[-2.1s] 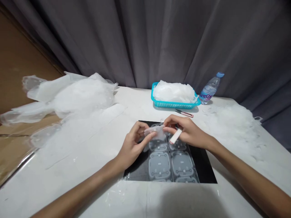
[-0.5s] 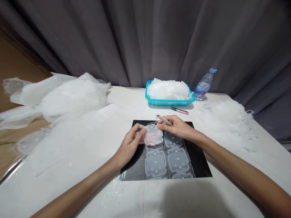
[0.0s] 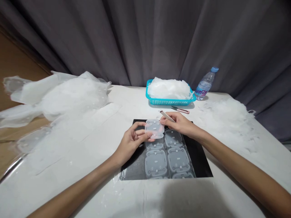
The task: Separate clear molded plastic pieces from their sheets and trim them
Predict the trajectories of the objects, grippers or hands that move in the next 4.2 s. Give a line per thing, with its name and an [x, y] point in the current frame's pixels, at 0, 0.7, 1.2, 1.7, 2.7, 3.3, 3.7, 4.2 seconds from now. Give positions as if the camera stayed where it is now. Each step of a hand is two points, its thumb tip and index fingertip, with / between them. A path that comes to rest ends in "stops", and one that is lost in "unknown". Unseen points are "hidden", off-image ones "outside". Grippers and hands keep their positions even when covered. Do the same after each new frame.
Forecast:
white craft knife: [168, 117] [166, 126] [166, 123] [168, 121] [167, 124] [167, 126] [165, 129] [165, 123]
left hand: [153, 133]/[148, 126] [151, 130]/[147, 127] [148, 126]/[146, 126] [151, 131]/[146, 123] [155, 138]/[147, 120] [156, 140]/[149, 121] stops
right hand: [159, 121]/[162, 125] [160, 135]/[153, 121] [162, 129]/[157, 121] [163, 128]/[158, 120] [163, 133]/[156, 120] [162, 136]/[155, 122] [160, 136]/[154, 125] [159, 127]/[156, 125]

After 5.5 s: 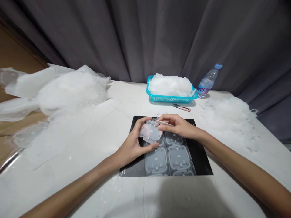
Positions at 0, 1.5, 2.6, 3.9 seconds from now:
clear molded plastic piece: [151, 132] [150, 129] [150, 128] [152, 126]
left hand: [158, 143]/[152, 120] [156, 141]/[152, 116] [151, 140]/[150, 122] [154, 131]/[151, 123]
right hand: [158, 129]/[157, 128] [160, 129]/[156, 122] [158, 131]/[151, 119] [158, 133]/[154, 123]

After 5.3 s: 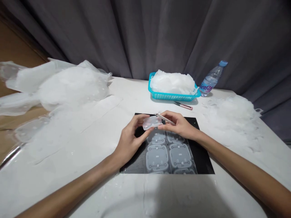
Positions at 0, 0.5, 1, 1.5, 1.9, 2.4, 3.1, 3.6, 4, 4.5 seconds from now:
white craft knife: [166, 119] [167, 118] [165, 119] [165, 121] [165, 121] [166, 120] [168, 119] [172, 119] [174, 117] [167, 127]
left hand: [153, 129]/[149, 119] [152, 127]/[148, 118] [154, 128]/[150, 118] [150, 124]/[146, 115] [150, 123]/[145, 117] [150, 122]/[147, 119] [148, 119]/[146, 118] [152, 125]/[152, 129] [151, 122]/[151, 127] [151, 121]/[150, 125]
right hand: [158, 129]/[158, 123] [159, 125]/[159, 121] [158, 125]/[158, 123] [158, 125]/[158, 120] [159, 123]/[158, 123] [160, 122]/[158, 123] [163, 121]/[161, 123] [167, 120]/[170, 132] [169, 118]/[164, 124] [164, 127]/[155, 118]

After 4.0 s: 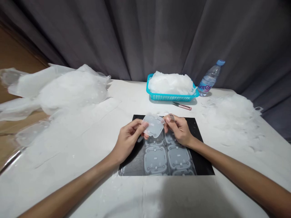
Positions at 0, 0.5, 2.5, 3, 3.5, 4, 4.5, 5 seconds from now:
white craft knife: [171, 118] [165, 128] [197, 82] [196, 84] [204, 76] [195, 86] stops
clear molded plastic piece: [154, 125] [152, 123] [191, 83] [191, 85] [195, 80] [190, 87] [189, 86] [190, 88]
left hand: [149, 123]/[149, 129] [149, 123]/[148, 127] [158, 145]/[161, 131] [157, 143]/[160, 131] [158, 143]/[161, 131] stops
right hand: [167, 119]/[162, 125] [162, 128]/[152, 120] [193, 81]/[195, 83] [194, 83]/[193, 82] [199, 77]/[197, 80] [192, 86]/[192, 86] [188, 84]/[189, 83] [190, 85]/[191, 86]

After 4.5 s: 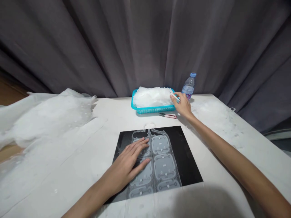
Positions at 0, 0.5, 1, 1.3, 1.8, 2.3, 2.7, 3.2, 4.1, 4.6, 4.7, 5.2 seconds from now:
white craft knife: [176, 97] [177, 97] [192, 118] [187, 147] [186, 151] [185, 152] [184, 153] [182, 163] [185, 158] [183, 164] [184, 161] [186, 157]
clear molded plastic piece: [173, 97] [174, 99] [179, 100] stops
left hand: [148, 160]/[150, 147] [149, 161]/[151, 148] [162, 160]/[160, 144] [165, 163]/[167, 146] [166, 162]/[165, 144] stops
right hand: [171, 96]/[173, 95] [173, 98]/[175, 98] [185, 107]/[175, 115] [169, 149]/[169, 153] [169, 154]/[167, 155] [169, 154]/[167, 155] [168, 154]/[166, 155] [166, 158]/[164, 158] [169, 156]/[166, 157] [166, 156]/[164, 158] [169, 155]/[167, 157] [170, 155]/[167, 156]

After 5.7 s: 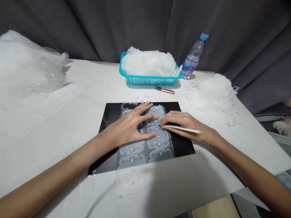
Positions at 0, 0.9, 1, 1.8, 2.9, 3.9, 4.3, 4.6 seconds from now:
white craft knife: [182, 128] [184, 128] [187, 126] [186, 126] [188, 126] [177, 137] [176, 132] [181, 113]
clear molded plastic piece: [156, 114] [156, 114] [156, 114] [156, 114] [156, 114] [156, 114] [153, 118] [156, 109]
left hand: [158, 137]/[158, 117] [158, 136]/[158, 117] [158, 136]/[158, 117] [157, 136]/[158, 117] [156, 136]/[157, 117] [158, 136]/[157, 117] [158, 136]/[153, 103] [158, 137]/[153, 100]
right hand: [167, 128]/[162, 130] [168, 128]/[165, 130] [171, 126]/[167, 128] [171, 126]/[167, 129] [173, 127]/[168, 130] [158, 131]/[157, 129] [157, 125]/[153, 125] [164, 103]/[161, 106]

